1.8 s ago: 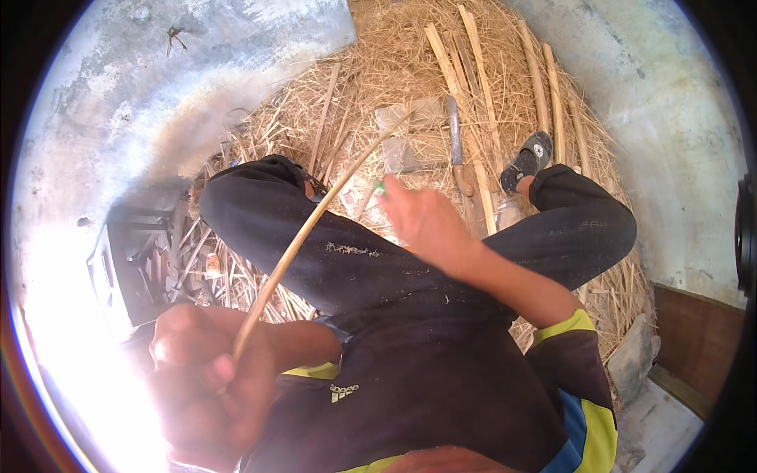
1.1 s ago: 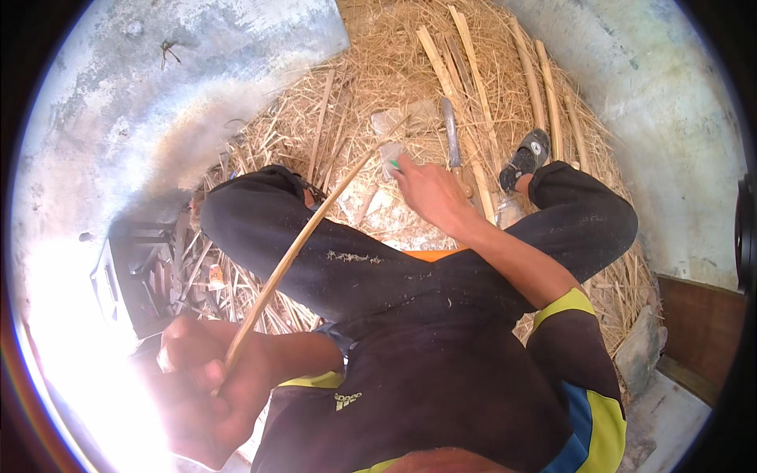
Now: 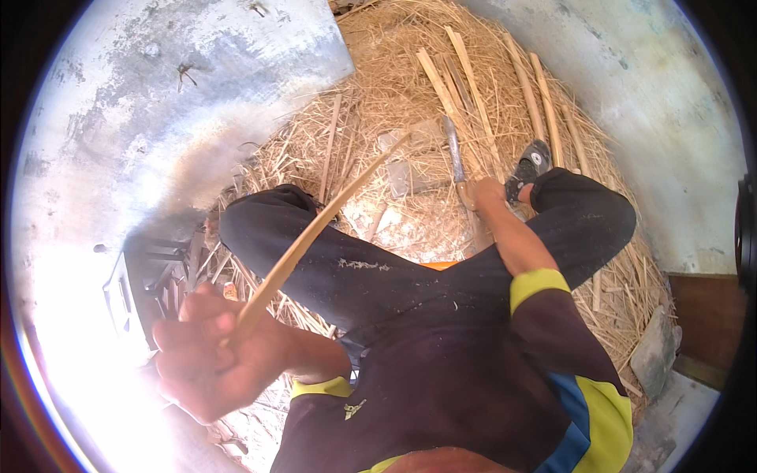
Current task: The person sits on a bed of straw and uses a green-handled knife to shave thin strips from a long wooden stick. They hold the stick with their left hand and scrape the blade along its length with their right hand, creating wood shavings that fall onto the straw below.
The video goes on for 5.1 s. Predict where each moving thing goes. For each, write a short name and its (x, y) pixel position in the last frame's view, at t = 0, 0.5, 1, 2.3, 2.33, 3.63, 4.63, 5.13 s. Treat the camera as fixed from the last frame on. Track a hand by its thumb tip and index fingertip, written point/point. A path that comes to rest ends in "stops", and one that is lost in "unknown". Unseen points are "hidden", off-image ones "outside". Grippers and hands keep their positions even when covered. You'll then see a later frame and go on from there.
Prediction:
long flat wooden stick: (311, 233) (309, 236) (299, 249) (307, 245) (307, 245) (333, 220) (311, 254) (311, 258)
green-handled knife: (381, 178) (355, 210) (357, 212) (373, 217) (363, 228) hidden (351, 252) (344, 277)
left hand: (164, 363)/(209, 347) (160, 387)/(213, 342) (158, 393)/(217, 348) (207, 391)/(204, 374) (205, 388)/(204, 372) (172, 387)/(226, 376) (205, 416)/(255, 381) (216, 415)/(258, 382)
right hand: (472, 187)/(477, 184) (362, 220)/(370, 210) (368, 228)/(372, 210) (379, 232)/(388, 219) (379, 231)/(388, 219) (453, 174)/(455, 171) (366, 259)/(378, 244) (359, 280)/(374, 265)

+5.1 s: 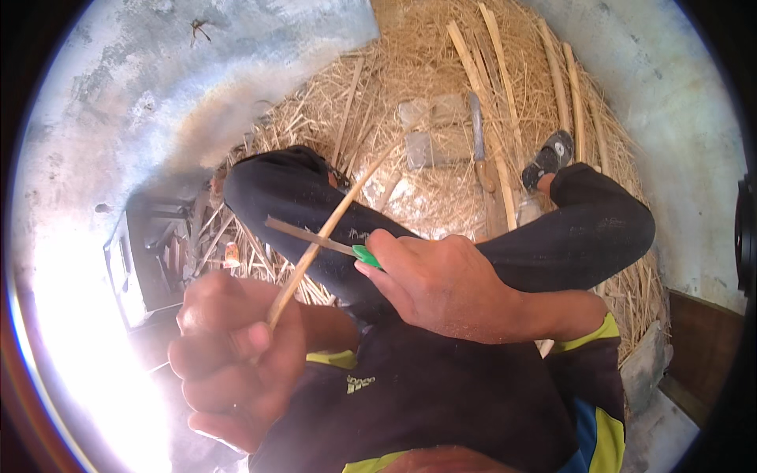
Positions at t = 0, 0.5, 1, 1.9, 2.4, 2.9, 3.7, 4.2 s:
long flat wooden stick: (326, 231) (333, 218) (344, 199) (333, 189) (332, 185) (310, 179) (331, 188) (324, 188)
green-handled knife: (357, 252) (403, 174) (424, 152) (455, 147) (394, 151) (406, 129) (418, 129) (400, 144)
left hand: (207, 410)/(255, 371) (201, 394)/(242, 365) (171, 368)/(233, 365) (125, 339)/(194, 304) (109, 334)/(178, 292) (101, 311)/(157, 277) (123, 358)/(183, 280) (124, 367)/(200, 300)
right hand: (374, 257)/(392, 242) (404, 192)/(415, 182) (416, 169)/(427, 164) (454, 149)/(460, 144) (399, 159)/(406, 152) (419, 147)/(420, 141) (426, 142)/(431, 134) (407, 159)/(415, 158)

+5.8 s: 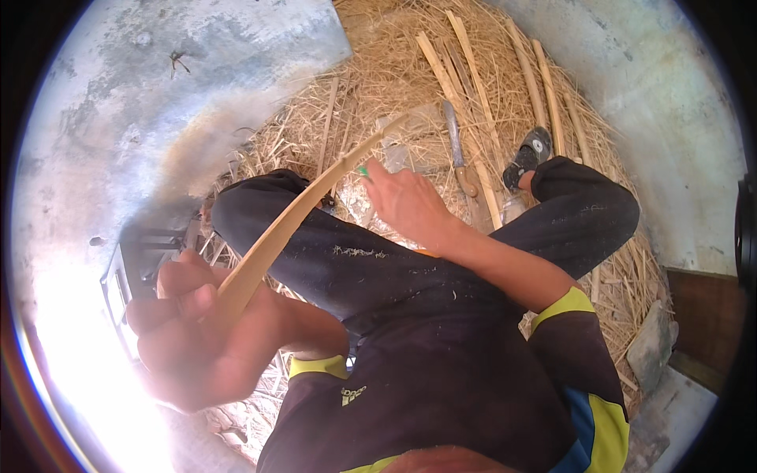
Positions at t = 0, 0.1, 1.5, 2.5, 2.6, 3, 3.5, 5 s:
long flat wooden stick: (296, 214) (295, 213) (287, 196) (279, 219) (276, 225) (270, 234) (285, 225) (305, 209)
green-handled knife: (361, 170) (367, 167) (392, 167) (308, 241) (306, 250) (306, 247) (338, 212) (368, 173)
left hand: (140, 383)/(196, 317) (136, 377)/(192, 317) (116, 340)/(166, 288) (164, 421)/(178, 346) (168, 416)/(165, 337) (133, 393)/(189, 330) (143, 395)/(191, 331) (156, 411)/(171, 327)
right hand: (363, 188)/(372, 175) (376, 176)/(385, 165) (392, 182)/(400, 177) (326, 260)/(335, 248) (320, 270)/(333, 260) (319, 268)/(335, 256) (335, 234)/(354, 226) (373, 175)/(390, 190)

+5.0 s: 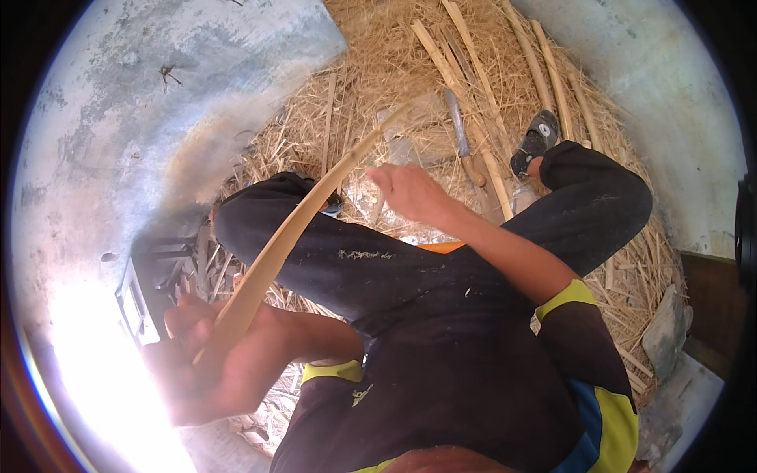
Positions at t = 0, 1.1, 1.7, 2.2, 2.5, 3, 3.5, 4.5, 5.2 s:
long flat wooden stick: (293, 228) (279, 251) (278, 266) (269, 260) (274, 254) (279, 246) (268, 250) (263, 266) (272, 274)
green-handled knife: (368, 173) (329, 217) (317, 264) (315, 248) (323, 223) (331, 208) (332, 188) (339, 201) (320, 216)
left hand: (168, 431)/(175, 355) (167, 422)/(178, 361) (173, 431)/(198, 370) (155, 415)/(192, 359) (160, 419)/(187, 354) (161, 420)/(176, 352) (152, 405)/(177, 342) (145, 419)/(181, 350) (159, 422)/(191, 351)
right hand: (373, 175)/(392, 188) (336, 229)/(364, 233) (327, 283)/(355, 285) (325, 265)/(348, 266) (331, 240)/(355, 242) (336, 221)/(360, 233) (337, 196)/(355, 204) (344, 218)/(362, 222) (325, 235)/(349, 235)

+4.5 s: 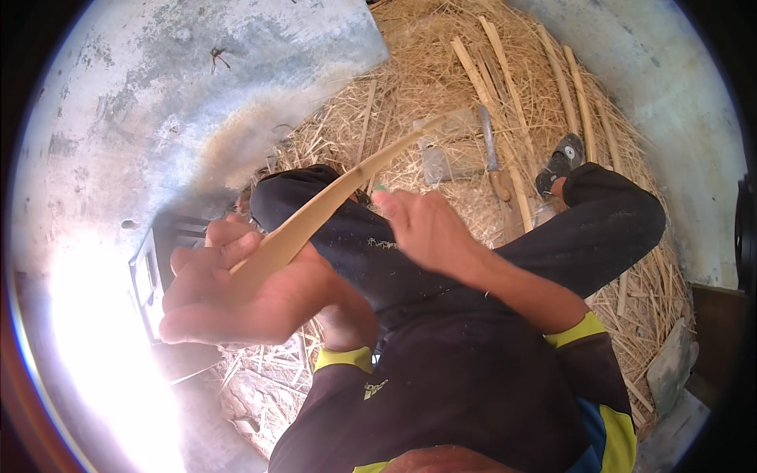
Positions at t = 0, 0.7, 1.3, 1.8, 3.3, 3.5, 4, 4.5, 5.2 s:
long flat wooden stick: (322, 207) (326, 218) (307, 235) (313, 227) (308, 237) (303, 239) (281, 233) (296, 236) (300, 232)
green-handled knife: (378, 187) (360, 197) (390, 178) (367, 208) (419, 184) (328, 254) (367, 224) (402, 202) (351, 231)
left hand: (157, 340)/(217, 280) (170, 351)/(225, 285) (153, 318)/(226, 283) (174, 348)/(222, 283) (165, 306)/(196, 272) (163, 329)/(208, 283) (192, 334)/(182, 271) (232, 335)/(209, 265) (246, 349)/(208, 267)
right hand: (382, 201)/(396, 210) (363, 214)/(383, 220) (396, 195)/(400, 200) (372, 225)/(396, 241) (420, 216)/(422, 219) (345, 273)/(370, 273) (375, 243)/(401, 263) (383, 232)/(406, 232) (355, 278)/(377, 278)

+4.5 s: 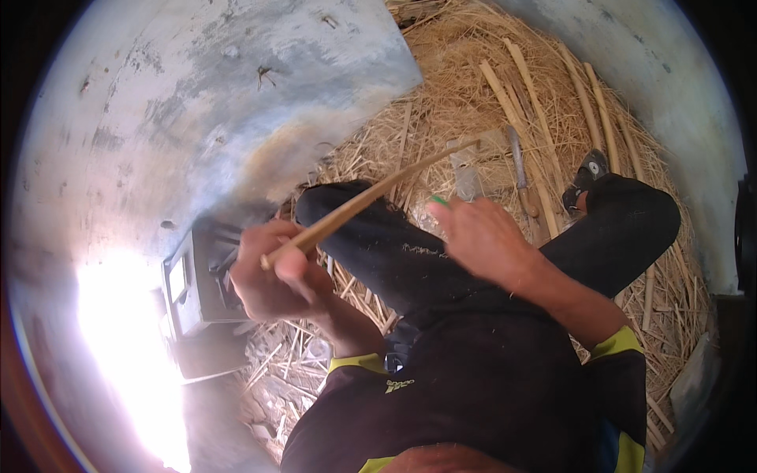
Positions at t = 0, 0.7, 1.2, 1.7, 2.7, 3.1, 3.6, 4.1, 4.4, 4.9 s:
long flat wooden stick: (352, 207) (357, 202) (361, 203) (378, 211) (381, 204) (385, 210) (393, 197) (394, 196) (396, 185) (391, 184)
green-handled knife: (435, 199) (393, 216) (387, 221) (389, 231) (483, 181) (392, 238) (396, 236) (407, 216) (409, 204) (446, 178)
left hand: (295, 271)/(272, 232) (305, 284)/(275, 230) (305, 279)/(275, 225) (335, 292)/(298, 234) (329, 275)/(305, 232) (320, 252)/(305, 237) (311, 253)/(306, 229) (306, 252)/(307, 221) (291, 247)/(303, 222) (294, 224)/(285, 234)
right hand: (419, 222)/(439, 226) (395, 254)/(412, 259) (387, 237)/(415, 251) (396, 258)/(423, 256) (477, 201)/(486, 209) (420, 248)/(437, 244) (415, 255)/(435, 257) (418, 230)/(441, 230) (425, 214)/(445, 216) (446, 185)/(459, 190)

